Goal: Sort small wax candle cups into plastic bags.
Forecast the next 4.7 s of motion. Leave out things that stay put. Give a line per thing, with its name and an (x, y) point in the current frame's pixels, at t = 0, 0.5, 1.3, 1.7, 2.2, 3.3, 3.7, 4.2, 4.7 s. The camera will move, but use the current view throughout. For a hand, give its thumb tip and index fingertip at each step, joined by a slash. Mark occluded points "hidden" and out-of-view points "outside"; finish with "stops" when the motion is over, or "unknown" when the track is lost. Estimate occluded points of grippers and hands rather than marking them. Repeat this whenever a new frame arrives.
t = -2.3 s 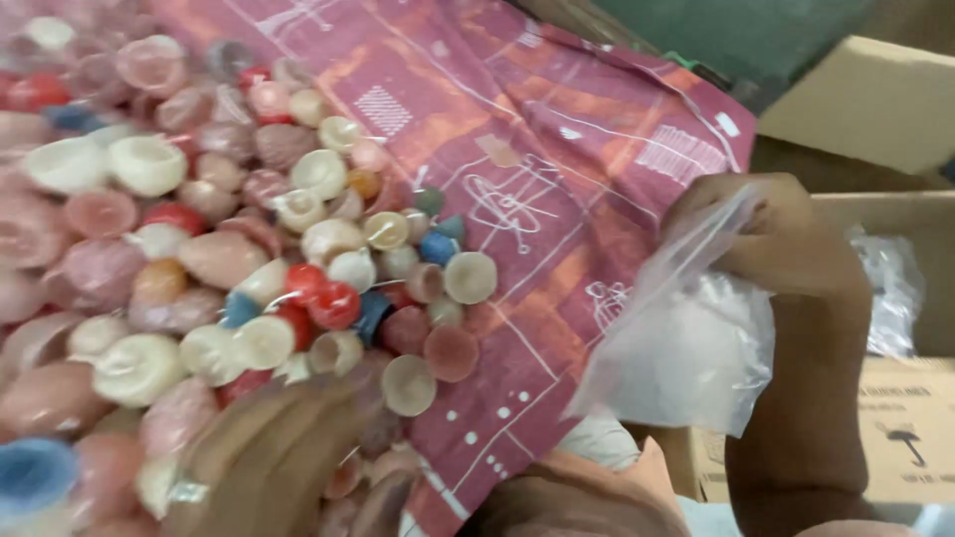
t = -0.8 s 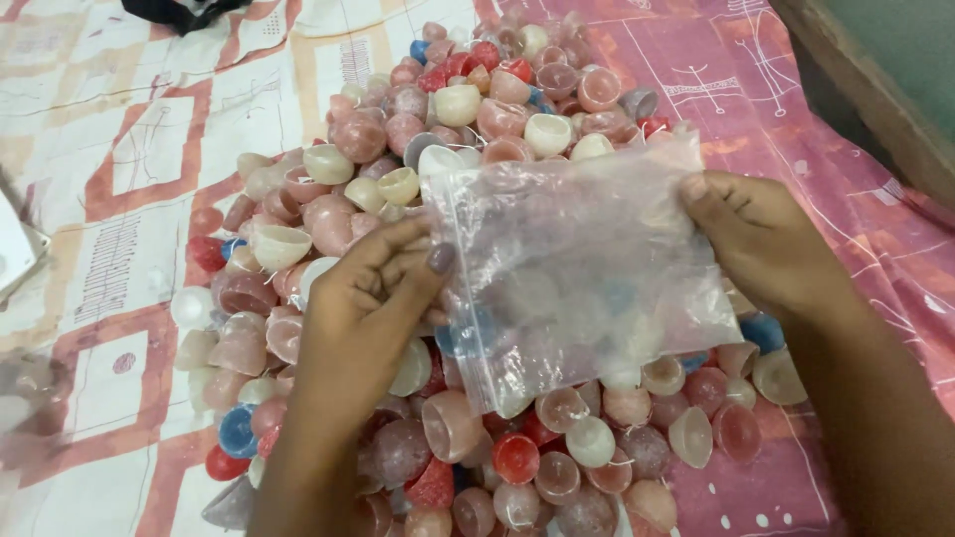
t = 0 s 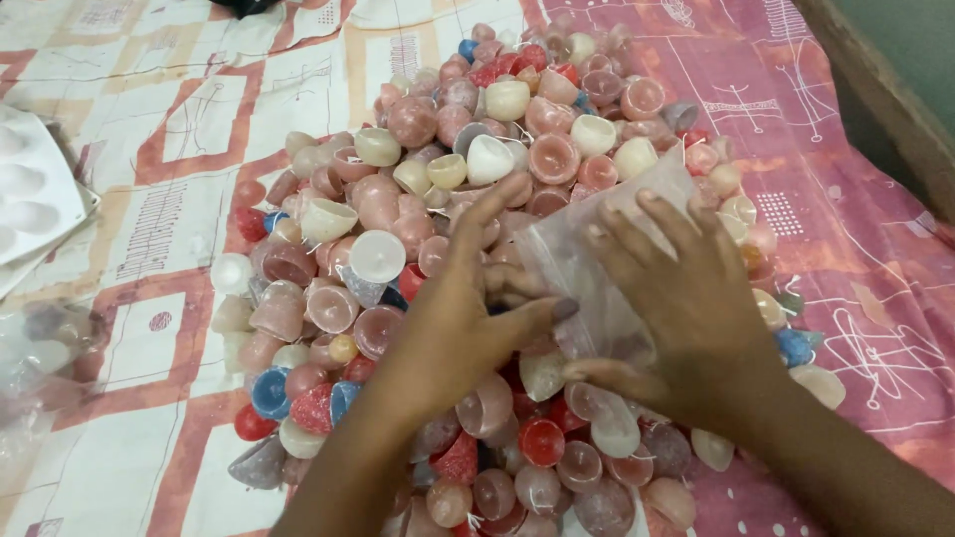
clear zip plastic bag: (604, 254) (575, 222) (593, 214) (592, 147) (563, 181) (461, 143) (497, 160) (534, 197) (490, 187)
pale pink wax cup: hidden hidden hidden hidden hidden outside outside (488, 410) (514, 198)
left hand: (561, 303)/(510, 176) (554, 333)/(555, 243) (533, 308)/(552, 279) (542, 309)/(561, 245) (541, 284)/(563, 230) (360, 155)/(374, 134) (381, 177)/(411, 131) (436, 215)/(481, 172) (445, 233)/(484, 151)
right hand: (577, 357)/(593, 235) (595, 334)/(602, 284) (605, 356)/(589, 333) (590, 333)/(590, 274) (576, 274)/(581, 253) outside outside (508, 459)/(484, 385) (508, 248)/(509, 150)

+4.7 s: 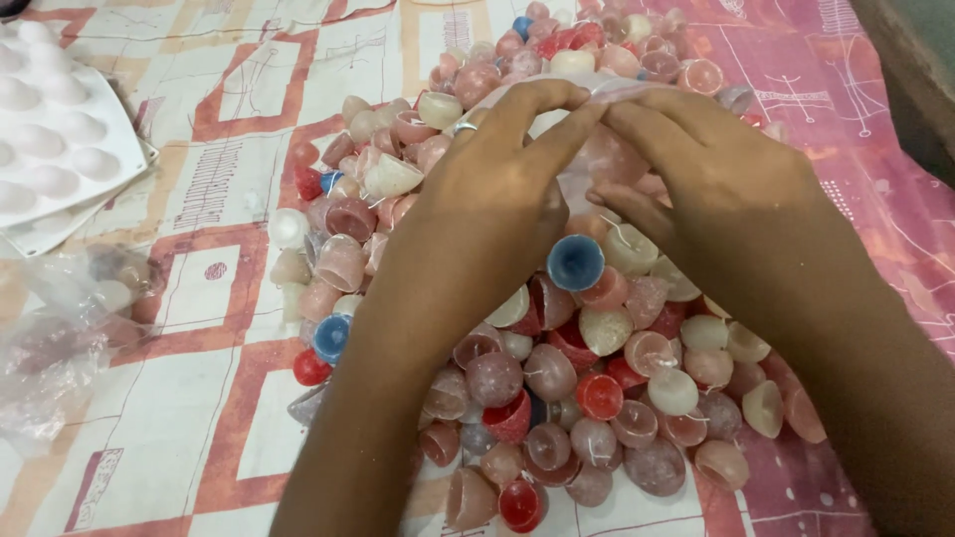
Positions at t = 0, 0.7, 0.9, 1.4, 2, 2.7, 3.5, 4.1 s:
clear zip plastic bag: (594, 142) (648, 137) (648, 144) (643, 141) (610, 132) (646, 145) (626, 139) (639, 146)
cream wax cup: (633, 249) (633, 249) (633, 249) (667, 220) (633, 132) hidden hidden hidden
left hand: (539, 186)/(596, 104) (542, 181)/(606, 112) (542, 194)/(610, 121) (559, 220)/(615, 122) (547, 188)/(599, 91) (552, 213)/(622, 117) (552, 199)/(615, 108) (543, 203)/(611, 116)
right hand: (599, 205)/(618, 106) (787, 160)/(766, 138) (676, 262)/(656, 215) (660, 269)/(679, 204) (612, 201)/(626, 94) (740, 261)/(722, 218) (647, 197)/(657, 108) (690, 243)/(680, 201)

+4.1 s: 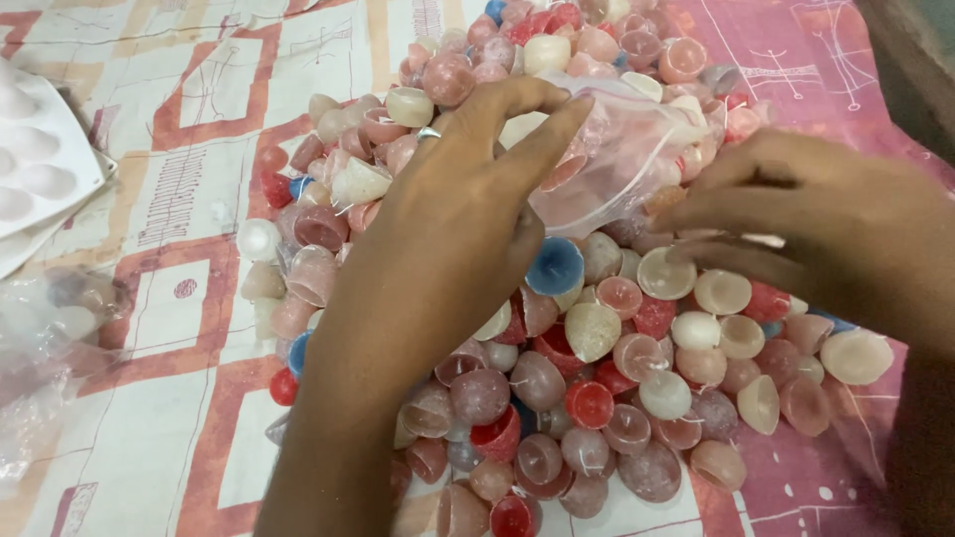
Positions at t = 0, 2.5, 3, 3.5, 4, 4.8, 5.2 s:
clear zip plastic bag: (612, 146) outside (617, 152) (608, 167) (591, 167) (598, 162) (596, 156)
cream wax cup: hidden (594, 46) (609, 156) (593, 176) (581, 171) (585, 164) hidden
textured pink wax cup: hidden (680, 34) (659, 152) (650, 161) (639, 159) (638, 157) (640, 142)
left hand: (514, 212)/(579, 115) outside (566, 215)/(559, 168) (565, 240)/(559, 217) (560, 214)/(551, 178) (550, 202)/(561, 187) (583, 208)/(575, 155)
right hand: (675, 243)/(663, 198) outside (720, 203)/(731, 158) (705, 216)/(709, 182) (645, 252)/(653, 212) (664, 209)/(682, 186) (631, 208)/(629, 190)

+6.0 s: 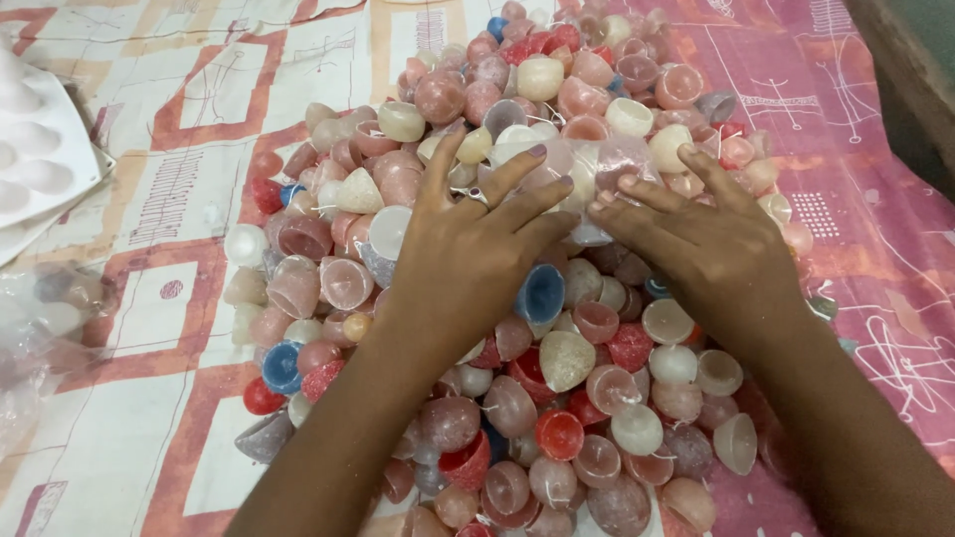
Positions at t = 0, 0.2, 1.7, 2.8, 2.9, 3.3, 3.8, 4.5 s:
clear zip plastic bag: (585, 179) (586, 179) (550, 191) (149, 62) (129, 56) (48, 266) (38, 275) outside
textured pink wax cup: (622, 160) (624, 162) (594, 177) (191, 65) (171, 59) (110, 255) (95, 264) (57, 288)
right hand: (620, 227)/(599, 209) (623, 226)/(600, 212) (605, 230)/(592, 215) (719, 210)/(714, 194) (722, 221)/(715, 206) (673, 225)/(670, 223) (682, 229)/(681, 226) (700, 235)/(698, 228)

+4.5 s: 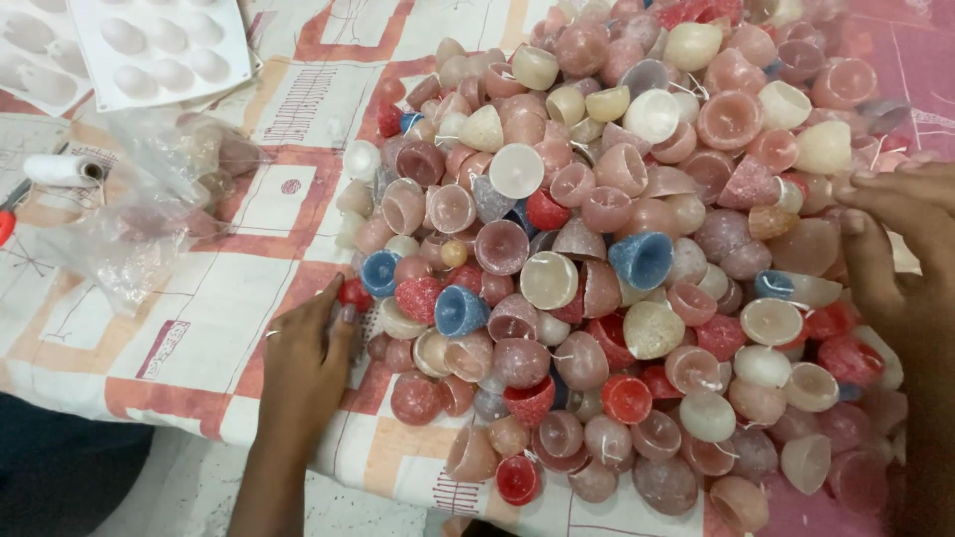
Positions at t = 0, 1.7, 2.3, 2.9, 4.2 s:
left hand: (346, 320)/(334, 278) (636, 196)/(656, 140) (757, 511)/(781, 510) (781, 497)/(810, 500) (754, 201)/(766, 154)
right hand: (857, 220)/(858, 212) outside outside outside (951, 246)/outside

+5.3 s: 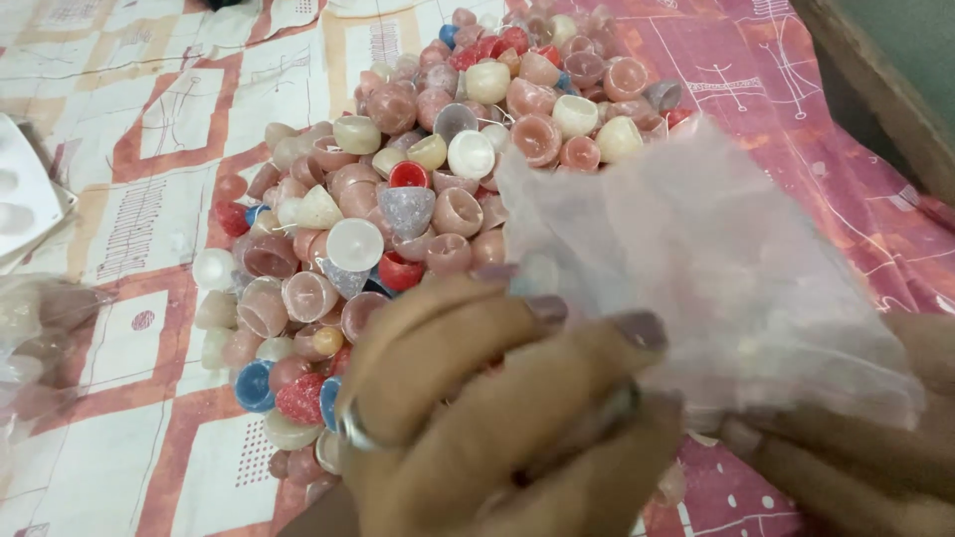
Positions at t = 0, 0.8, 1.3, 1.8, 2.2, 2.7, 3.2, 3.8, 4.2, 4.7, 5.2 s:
clear zip plastic bag: (701, 283) (600, 208) (601, 216) (422, 89) (546, 198) (530, 176) (537, 182) (549, 184) (526, 180) (538, 189) (523, 173)
dusty pink wax cup: hidden hidden hidden hidden (672, 199) (549, 237) hidden hidden hidden hidden hidden
cream egg-shaped wax cup: (619, 140) (619, 140) (619, 140) (619, 140) (619, 140) hidden hidden (754, 69) (520, 196) (494, 208) (481, 196)
left hand: (633, 349)/(629, 336) (652, 371)/(664, 333) (569, 310)/(602, 236) (319, 196)/(346, 74) (449, 255)/(505, 171) (474, 272)/(525, 161) (456, 237)/(504, 129) (471, 251)/(522, 145) (477, 250)/(522, 149) (465, 243)/(511, 143) (454, 215)/(494, 102)
right hand: (709, 368)/(699, 336) (609, 331)/(595, 263) (652, 337)/(616, 299) (694, 172)/(680, 152) (662, 229)/(656, 181) (566, 281)/(548, 209) (686, 93)/(681, 64) (751, 120)/(764, 26) (594, 203)/(591, 157) (740, 204)/(728, 183) (706, 212)/(707, 183)

